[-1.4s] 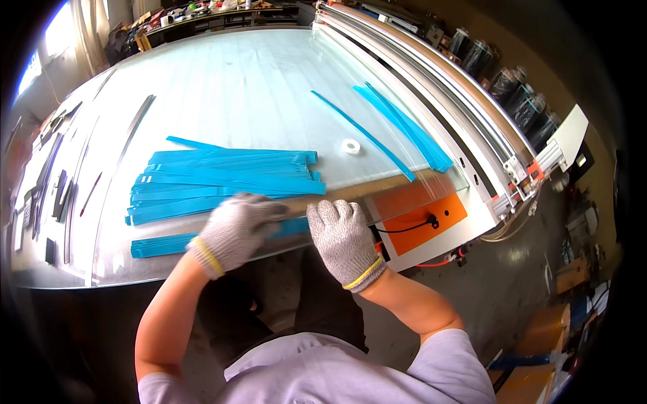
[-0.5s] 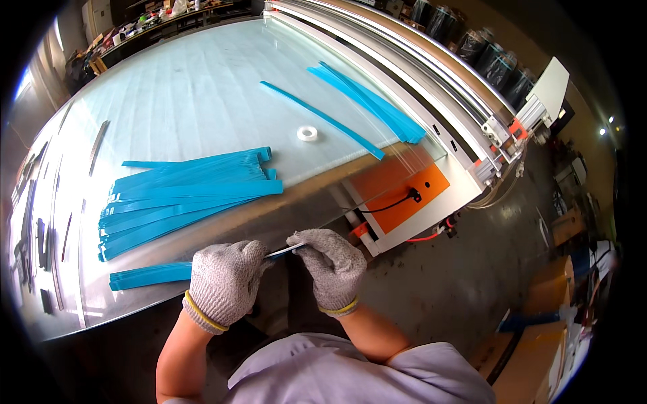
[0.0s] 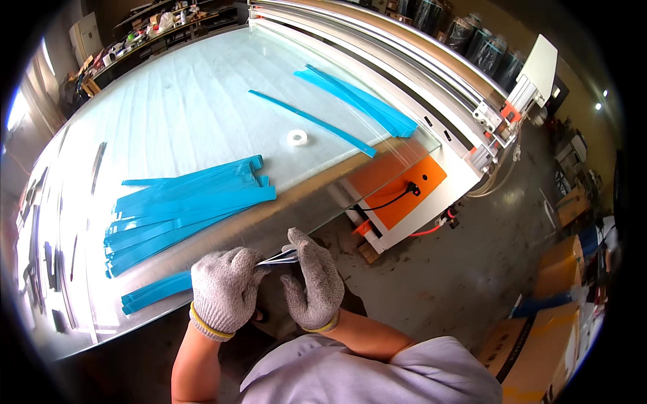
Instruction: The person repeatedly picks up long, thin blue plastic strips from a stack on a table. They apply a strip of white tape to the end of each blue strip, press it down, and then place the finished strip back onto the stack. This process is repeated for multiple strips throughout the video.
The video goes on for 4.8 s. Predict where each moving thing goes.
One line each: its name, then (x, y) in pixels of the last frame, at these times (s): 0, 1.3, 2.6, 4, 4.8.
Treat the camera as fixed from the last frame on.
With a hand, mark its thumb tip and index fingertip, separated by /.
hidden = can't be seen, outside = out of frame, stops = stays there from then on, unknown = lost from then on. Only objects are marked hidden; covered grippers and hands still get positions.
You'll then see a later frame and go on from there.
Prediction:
thin bundle of blue plastic strips: (202, 278) (183, 270) (200, 274) (185, 278) (200, 271)
white tape roll: (297, 137) (294, 156) (269, 230) hidden (320, 241)
left hand: (260, 274)/(256, 262) (228, 252)/(224, 257) (271, 273)/(263, 276) (254, 259)/(247, 250) (216, 272)/(215, 263)
right hand: (286, 270)/(300, 237) (297, 162)/(286, 149) (302, 211)/(280, 219) (256, 266)/(257, 254) (300, 261)/(309, 243)

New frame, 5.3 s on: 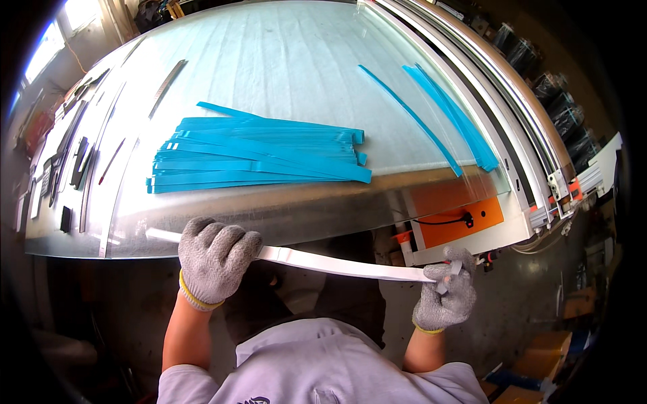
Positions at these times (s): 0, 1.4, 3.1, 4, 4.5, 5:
thin bundle of blue plastic strips: (288, 257) (344, 210) (338, 212) (343, 222) (346, 234) (330, 238)
white tape roll: (453, 271) hidden (346, 228) (341, 224) (356, 214) (371, 203)
left hand: (252, 250)/(255, 237) (329, 222)/(328, 228) (330, 220)/(326, 226) (331, 240)/(325, 241) (334, 243)/(332, 244) (316, 240)/(314, 242)
right hand: (428, 274)/(437, 277) (334, 237)/(332, 227) (347, 237)/(355, 226) (365, 229)/(349, 201) (347, 244)/(350, 237) (408, 215)/(412, 214)

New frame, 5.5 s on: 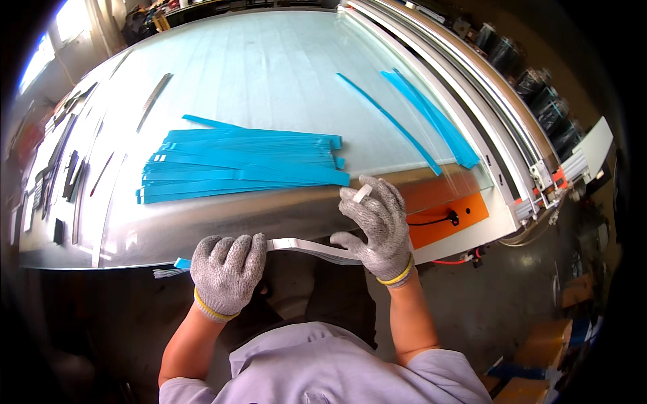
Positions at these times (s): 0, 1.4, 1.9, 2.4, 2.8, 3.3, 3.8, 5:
thin bundle of blue plastic strips: (273, 244) (90, 192) (100, 176) stops
white tape roll: (362, 193) (326, 191) (327, 194) (336, 198) (329, 196) (382, 160) (420, 195) (409, 202)
narrow bundle of blue plastic strips: (392, 119) (392, 119) (392, 119) (392, 119) (392, 119) (392, 119) (383, 144) (260, 235)
long steel ruler: (124, 155) (124, 155) (118, 158) (85, 158) (74, 161) stops
left hand: (255, 258)/(257, 234) (106, 225)/(114, 231) (112, 192)/(112, 171) (85, 181)/(84, 181) (88, 185)/(84, 174) (102, 228)/(100, 216) (273, 264)/(280, 238) (180, 266)/(171, 239)
right hand: (331, 242)/(345, 207) (315, 200)/(318, 180) (319, 203)/(318, 184) (325, 207)/(326, 187) (322, 205)/(323, 185) (376, 170)/(383, 152) (412, 202)/(427, 182) (400, 203)/(414, 185)

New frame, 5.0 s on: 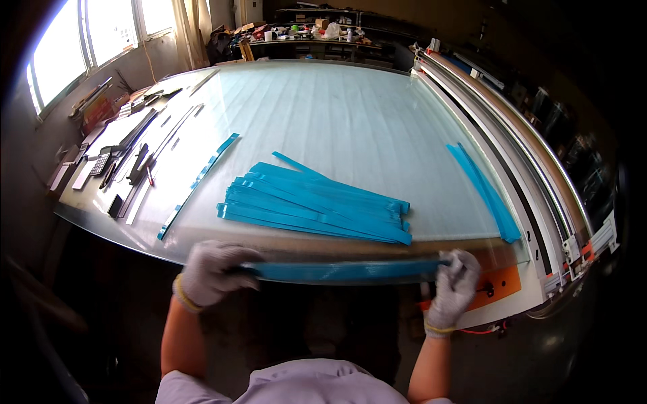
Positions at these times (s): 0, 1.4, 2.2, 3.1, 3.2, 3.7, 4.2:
white tape roll: (454, 266) (455, 226) stops
narrow bundle of blue plastic strips: (339, 271) (197, 183) stops
large stack of blue plastic strips: (313, 204) (312, 213) (307, 227) (305, 234) (305, 242) (301, 265) (303, 265)
pair of blue plastic strips: hidden hidden (340, 207) (344, 214) (347, 218) (352, 221) (354, 244)
left hand: (253, 281)/(253, 256) (293, 257)/(295, 218) (333, 252)/(346, 210) (310, 256)/(316, 230) (320, 265)/(335, 233) (320, 276)/(334, 264) (322, 277)/(341, 260)
right hand: (447, 266)/(461, 251) (374, 249)/(375, 211) (372, 261)/(371, 235) (372, 265)/(372, 250) (370, 272)/(369, 259) (384, 259)/(388, 242) (432, 277)/(425, 292)

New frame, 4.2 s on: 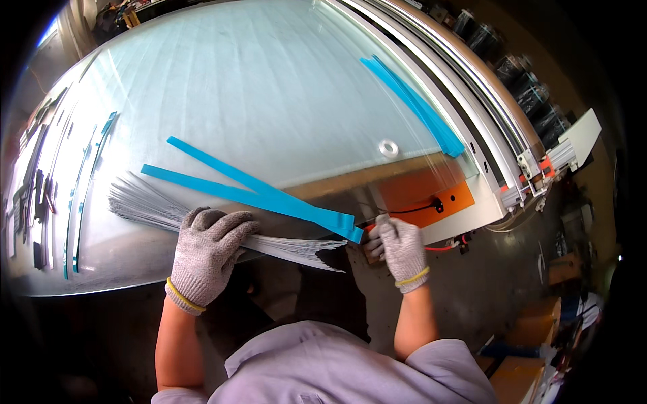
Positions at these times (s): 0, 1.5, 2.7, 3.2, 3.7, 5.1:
large stack of blue plastic strips: (222, 234) (230, 221) (242, 131) (250, 155) (245, 162) (293, 172)
left hand: (240, 249)/(254, 224) (254, 231)/(258, 189) (184, 156)/(193, 126) (197, 205)/(180, 149) (250, 246)/(231, 190) (279, 249)/(286, 202)
right hand: (374, 216)/(370, 232) (307, 222)/(305, 191) (311, 134)/(305, 110) (306, 173)/(316, 129) unknown

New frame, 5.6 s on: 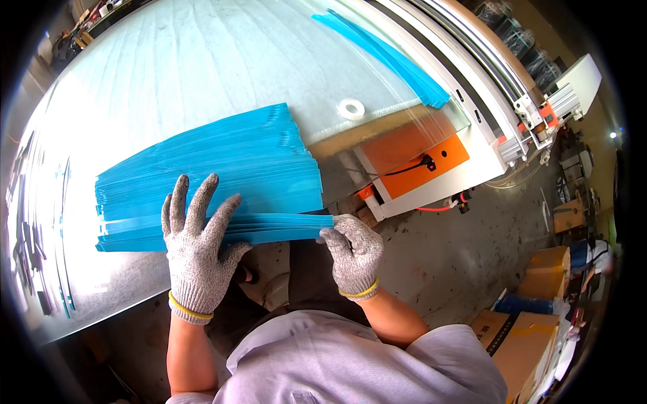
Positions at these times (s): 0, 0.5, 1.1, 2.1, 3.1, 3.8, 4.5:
large stack of blue plastic strips: (210, 179) (210, 179) (210, 179) (210, 179) (196, 166) stops
small bunch of blue plastic strips: (217, 232) (212, 242) (214, 239) (209, 244) (199, 238) (184, 240) (178, 278)
left hand: (242, 249)/(234, 200) (238, 248)/(233, 230) (238, 248)/(235, 239) (240, 250)/(242, 243) (234, 241)/(239, 224) (232, 233)/(231, 224) (185, 287)/(195, 260)
right hand: (319, 229)/(323, 229) (320, 235)/(317, 236) (317, 225)/(321, 220) (323, 212)/(322, 219) (337, 191)/(318, 170) (298, 208)/(291, 179) (275, 286)/(266, 260)

